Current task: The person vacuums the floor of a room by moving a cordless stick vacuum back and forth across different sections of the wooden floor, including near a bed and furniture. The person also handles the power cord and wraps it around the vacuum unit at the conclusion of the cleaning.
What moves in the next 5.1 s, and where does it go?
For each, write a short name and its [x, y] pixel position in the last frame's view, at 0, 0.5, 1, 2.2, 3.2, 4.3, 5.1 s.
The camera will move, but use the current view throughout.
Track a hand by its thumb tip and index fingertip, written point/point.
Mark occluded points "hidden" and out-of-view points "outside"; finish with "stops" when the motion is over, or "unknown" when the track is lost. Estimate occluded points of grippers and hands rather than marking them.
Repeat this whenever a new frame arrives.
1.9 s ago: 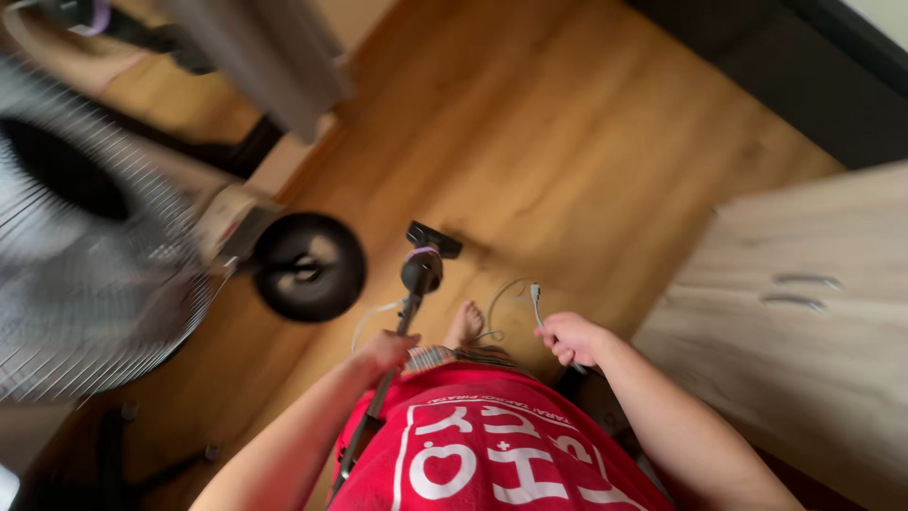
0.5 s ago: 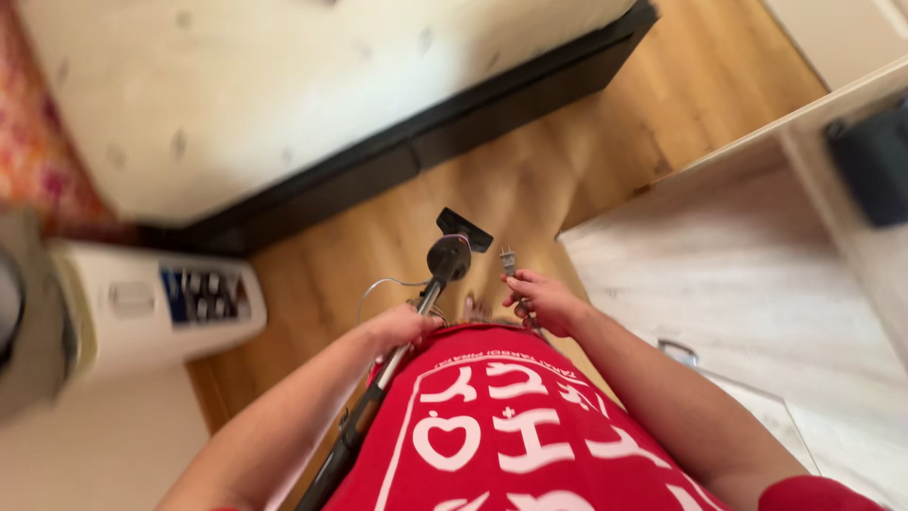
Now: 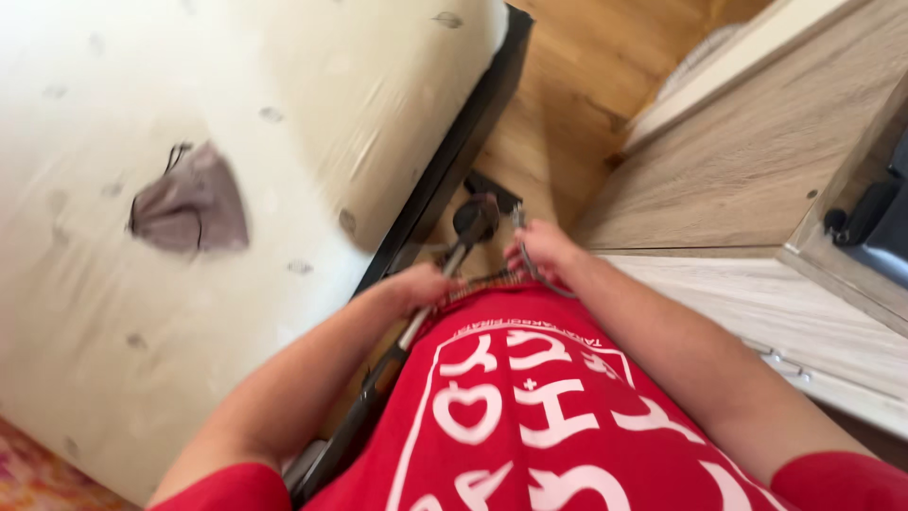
black stick vacuum: [457, 255] outside outside outside outside outside outside
gray power cord with plug: [524, 248] outside outside outside outside outside outside
left hand: [465, 280]/[448, 295] outside outside outside outside outside outside
right hand: [515, 229]/[511, 238] outside outside outside outside outside outside

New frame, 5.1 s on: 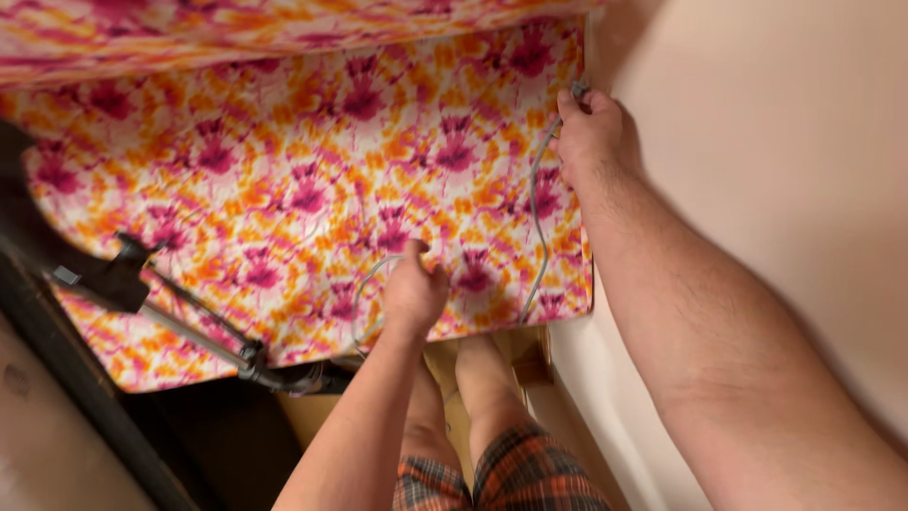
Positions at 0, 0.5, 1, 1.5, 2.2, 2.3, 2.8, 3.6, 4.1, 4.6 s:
gray power cord with plug: [538, 213] [530, 188] [532, 181] [519, 190] [526, 191] [526, 194] [527, 191] [528, 192] [531, 219] [303, 243]
left hand: [436, 266]/[420, 248] [531, 79]/[562, 40] [548, 35]/[529, 30] [542, 41]/[543, 25] [545, 38]/[542, 29] [541, 47]/[546, 31] [533, 47]/[533, 22] [535, 46]/[544, 25] [530, 59]/[549, 24] [448, 231]/[448, 212]
right hand: [560, 88]/[561, 94] [558, 69]/[556, 59] [557, 66]/[553, 55] [556, 58]/[553, 48] [567, 57]/[555, 42] [567, 63]/[557, 45] [569, 61]/[557, 46] [569, 58]/[559, 42] [545, 126]/[542, 124] [437, 222]/[445, 205]

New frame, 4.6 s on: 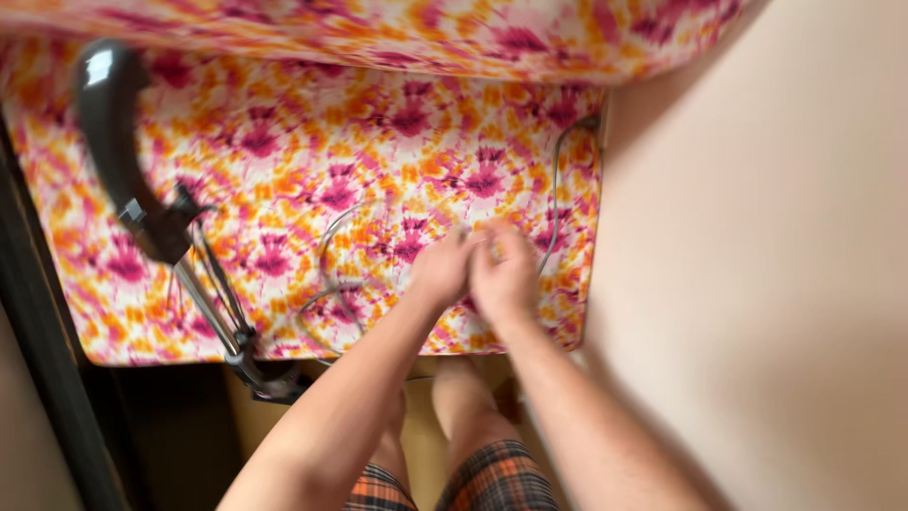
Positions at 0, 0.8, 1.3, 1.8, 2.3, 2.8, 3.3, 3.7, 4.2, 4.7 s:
black stick vacuum: [201, 301] [214, 375] [258, 480] outside outside outside outside outside outside outside
gray power cord with plug: [340, 241] [317, 497] outside outside outside outside outside outside outside outside
left hand: [479, 253]/[480, 236] outside outside outside outside outside outside outside outside outside
right hand: [480, 241]/[489, 227] [185, 385]/[194, 362] outside/[277, 484] outside outside outside outside outside outside outside

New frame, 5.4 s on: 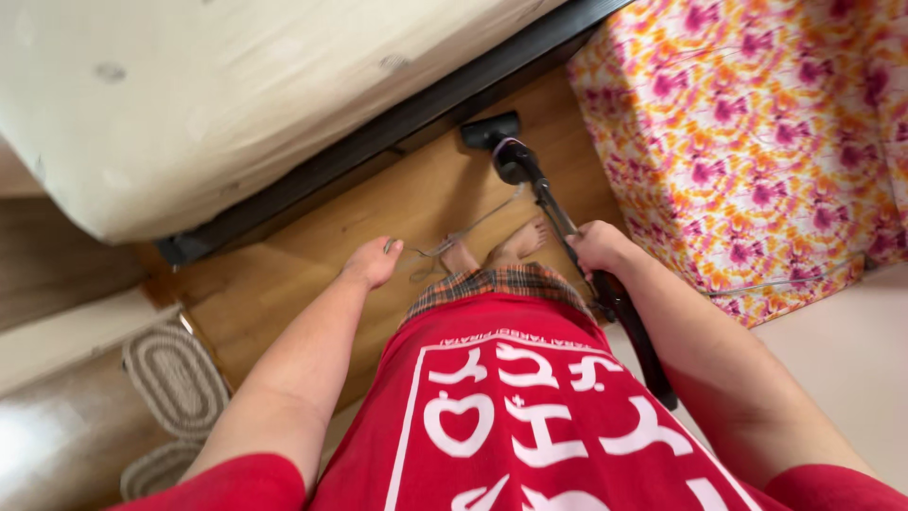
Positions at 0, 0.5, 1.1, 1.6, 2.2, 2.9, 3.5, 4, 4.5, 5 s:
black stick vacuum: [550, 209] [646, 143] [640, 213] [582, 231] [540, 272] [450, 369] [555, 292] [621, 287] [646, 333] [681, 360]
gray power cord with plug: [433, 251] [502, 195] [548, 188] [527, 97] [532, 159] [481, 256] [564, 221] [671, 191] [693, 209] [704, 240]
left hand: [400, 243]/[391, 241] [475, 213]/[464, 205] [542, 161]/[530, 148] [547, 78]/[538, 73] [546, 130]/[552, 118] [473, 221]/[482, 210] [576, 181]/[573, 172] [706, 141]/[709, 132] [700, 165]/[695, 160] [682, 192]/[674, 174]
right hand: [566, 237]/[576, 257] [672, 179]/[682, 187] [655, 314]/[661, 293] [522, 296]/[536, 282] [469, 320]/[478, 299] [394, 376]/[390, 374] [502, 290]/[506, 288] [574, 279]/[578, 278] [617, 312]/[614, 309] [663, 339]/[658, 335]

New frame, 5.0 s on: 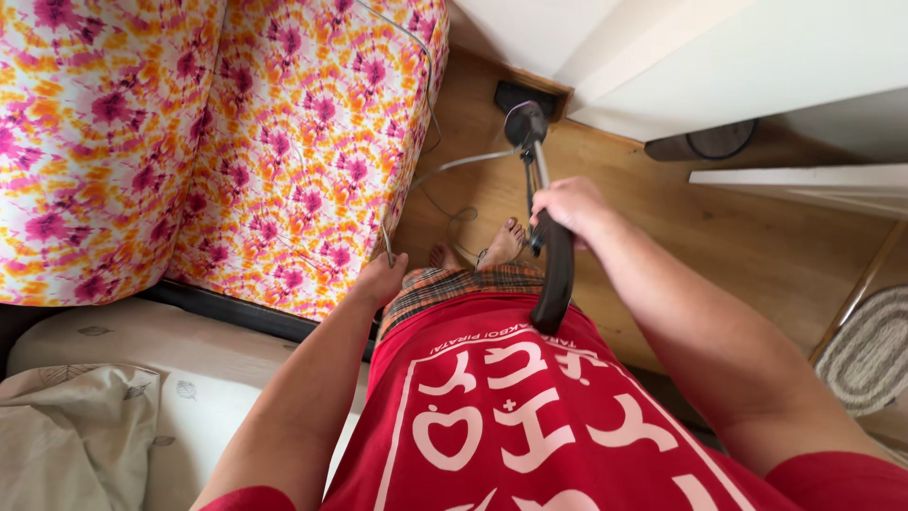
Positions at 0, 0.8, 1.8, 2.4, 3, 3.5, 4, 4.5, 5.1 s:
black stick vacuum: [538, 168] [512, 217] [666, 273] [615, 348] [674, 330] [559, 331] [627, 359] [797, 453] [878, 446]
gray power cord with plug: [414, 187] [378, 198] [523, 203] [584, 231] [680, 214] [725, 200] [734, 233] [788, 304] [810, 254]
left hand: [406, 253]/[397, 258] [337, 155]/[319, 172] [496, 188]/[468, 196] [606, 227]/[584, 211] [670, 202]/[669, 202] [732, 184]/[718, 187] [749, 219]/[730, 213] [755, 280]/[735, 271] [872, 210]/[860, 193]
right hand: [534, 203]/[534, 208] [518, 273]/[516, 265] [664, 347]/[657, 316] [555, 449]/[552, 442] [618, 370]/[620, 366] [463, 355]/[470, 360] [553, 359]/[557, 361] [750, 452]/[758, 460] [827, 454]/[818, 460]

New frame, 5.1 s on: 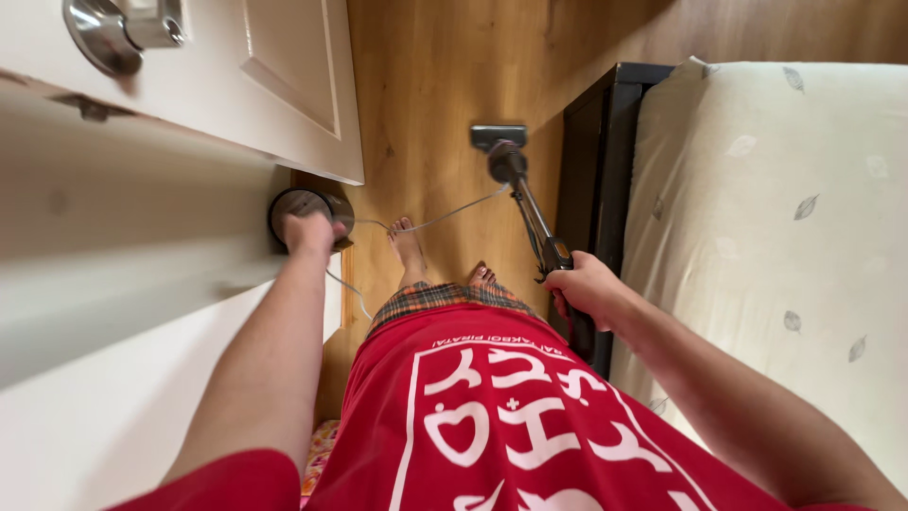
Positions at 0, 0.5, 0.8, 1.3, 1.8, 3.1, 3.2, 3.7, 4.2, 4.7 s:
black stick vacuum: [529, 213] [398, 114] outside outside [401, 105] outside outside outside [636, 110] [626, 132]
gray power cord with plug: [376, 224] [328, 151] [305, 105] [298, 90] [294, 166] [387, 96] [402, 89] [479, 63] [533, 103] [551, 120]
white paneled door with lever handle: [213, 78] [64, 21] [41, 32] [55, 54] [19, 45] [185, 12] outside outside outside outside
left hand: [319, 215]/[309, 212] [257, 137]/[252, 141] [253, 135]/[247, 140] [255, 135]/[258, 145] [243, 125]/[236, 130] [301, 131]/[279, 135] [318, 122]/[298, 128] [451, 54]/[418, 65] outside outside
right hand: [546, 279]/[556, 277] [417, 181]/[427, 181] [389, 59]/[396, 60] [380, 1]/[385, 4] [485, 185]/[482, 174] [575, 17]/[585, 25] [594, 26]/[603, 35] [650, 50]/[656, 55] [665, 188]/[666, 193] [684, 213]/[667, 201]

